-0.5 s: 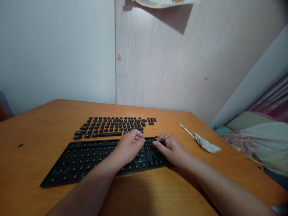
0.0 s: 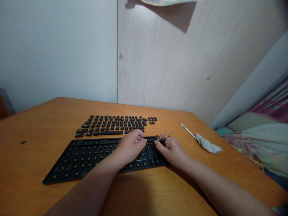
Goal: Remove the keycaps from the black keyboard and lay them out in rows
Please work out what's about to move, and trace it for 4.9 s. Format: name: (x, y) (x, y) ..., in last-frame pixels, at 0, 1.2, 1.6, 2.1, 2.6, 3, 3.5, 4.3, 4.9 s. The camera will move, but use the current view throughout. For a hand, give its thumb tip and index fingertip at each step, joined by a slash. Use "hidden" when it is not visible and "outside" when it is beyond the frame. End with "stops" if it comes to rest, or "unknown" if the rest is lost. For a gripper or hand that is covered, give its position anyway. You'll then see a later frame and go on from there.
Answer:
wire keycap puller with black handle: (162, 142) (171, 135) (167, 140) (167, 142) (164, 145) (173, 123) (162, 123) (160, 124) (162, 122)
small black keycap: hidden (153, 142) (153, 140) (153, 139) (152, 139) (164, 121) (157, 122) stops
left hand: (147, 140)/(146, 139) (151, 144)/(151, 139) (155, 144)/(154, 141) (154, 141)/(150, 137) (154, 142)/(152, 137) (144, 134)/(143, 131) (141, 132)/(141, 133) (142, 135)/(142, 137) (142, 135)/(142, 138)
right hand: (156, 143)/(157, 146) (161, 135)/(163, 143) (158, 139)/(157, 146) (160, 140)/(156, 136) (155, 143)/(152, 139) (166, 124)/(164, 122) (158, 123)/(157, 122) (157, 124)/(155, 122) (158, 122)/(157, 119)

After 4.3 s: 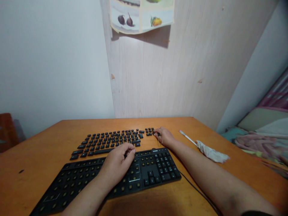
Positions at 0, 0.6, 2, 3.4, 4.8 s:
wire keycap puller with black handle: (158, 134) (160, 133) (162, 152) (160, 159) (157, 167)
left hand: (135, 151)/(135, 154) (135, 151)/(135, 154) (138, 155)/(138, 155) (141, 161)/(140, 157) (139, 161)/(140, 158)
right hand: (155, 135)/(154, 133) (156, 132)/(155, 130) (152, 157)/(157, 160) (153, 166)/(156, 170) (150, 171)/(152, 177)

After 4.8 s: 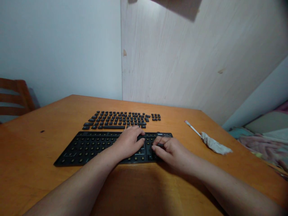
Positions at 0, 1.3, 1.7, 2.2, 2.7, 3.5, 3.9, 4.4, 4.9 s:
wire keycap puller with black handle: (161, 146) (160, 145) (161, 141) (160, 142) (161, 143) (167, 135) (168, 133) (166, 136) (163, 137)
black arrow keycap: hidden hidden hidden hidden hidden (154, 147) (154, 137) (153, 135) (152, 133)
left hand: (144, 139)/(145, 137) (143, 141)/(145, 138) (143, 141)/(145, 138) (143, 141)/(145, 138) (145, 141)/(145, 138) (148, 145)/(145, 137) (153, 142)/(153, 138) (154, 137)/(153, 136) (151, 135)/(150, 133)
right hand: (154, 148)/(155, 154) (153, 148)/(153, 152) (154, 145)/(156, 150) (154, 146)/(154, 152) (153, 146)/(156, 150) (158, 138)/(161, 142) (157, 133)/(161, 138) (157, 134)/(155, 138) (155, 138)/(153, 133)

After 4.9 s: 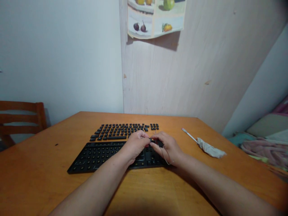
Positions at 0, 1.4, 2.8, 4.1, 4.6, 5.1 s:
wire keycap puller with black handle: (160, 143) (160, 132) (168, 131) (157, 157) (157, 157) (159, 156)
black arrow keycap: (150, 140) (155, 133) stops
left hand: (149, 142)/(148, 140) (133, 128)/(133, 131) (140, 133)/(139, 137) (146, 144)/(145, 145) (146, 144)/(145, 145) (150, 154)/(146, 144)
right hand: (153, 144)/(151, 140) (156, 135)/(155, 133) (162, 132)/(164, 134) (148, 156)/(153, 162) (148, 157)/(153, 162) (150, 155)/(156, 163)

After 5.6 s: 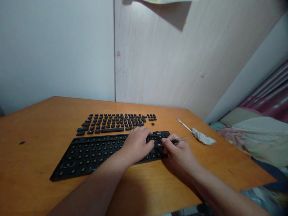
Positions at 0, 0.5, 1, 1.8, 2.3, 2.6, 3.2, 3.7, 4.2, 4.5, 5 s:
wire keycap puller with black handle: (174, 142) (170, 139) (164, 141) (161, 125) (157, 126) (157, 126) (160, 123) (172, 134) (173, 146) (170, 147) (168, 147)
black arrow keycap: (158, 146) (156, 137) (153, 135) (155, 123) (151, 126) stops
left hand: (153, 143)/(153, 137) (156, 141)/(157, 140) (151, 140)/(152, 134) (141, 123)/(138, 123) (141, 123)/(139, 123) (141, 123)/(139, 124) (141, 124)/(140, 125) (147, 130)/(146, 131) (149, 134)/(149, 135) (149, 134)/(149, 136) (152, 139)/(152, 140)
right hand: (162, 139)/(167, 147) (158, 136)/(158, 141) (158, 140)/(154, 136) (158, 125)/(156, 124) (154, 127)/(152, 126) (154, 127)/(152, 126) (156, 123)/(154, 122) (161, 135)/(165, 139) (161, 146)/(169, 153) (158, 148)/(165, 153) (158, 148)/(163, 154)

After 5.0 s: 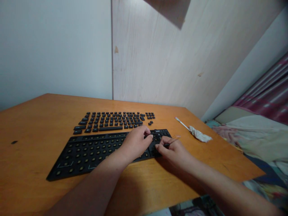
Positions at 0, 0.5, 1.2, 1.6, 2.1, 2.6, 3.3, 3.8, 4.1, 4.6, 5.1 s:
wire keycap puller with black handle: (166, 145) (173, 142) (171, 139) (163, 141) (164, 131) (160, 123) (161, 122) (174, 124) (175, 140) (171, 144) (167, 145)
black arrow keycap: hidden (159, 147) (158, 138) (154, 134) (156, 128) (155, 124) stops
left hand: (151, 136)/(151, 137) (150, 147)/(152, 143) (154, 143)/(155, 140) (153, 137)/(152, 134) (150, 130)/(148, 128) (145, 125)/(143, 126) (146, 127)/(144, 128) (148, 130)/(147, 130) (150, 131)/(149, 133) (150, 133)/(149, 135) (150, 134)/(148, 136)
right hand: (156, 146)/(162, 151) (163, 141)/(169, 149) (161, 135)/(162, 140) (156, 140)/(153, 136) (157, 133)/(155, 129) (155, 127)/(155, 126) (156, 124)/(155, 122) (165, 125)/(165, 129) (167, 147)/(166, 147) (164, 151)/(163, 153) (161, 150)/(161, 154)

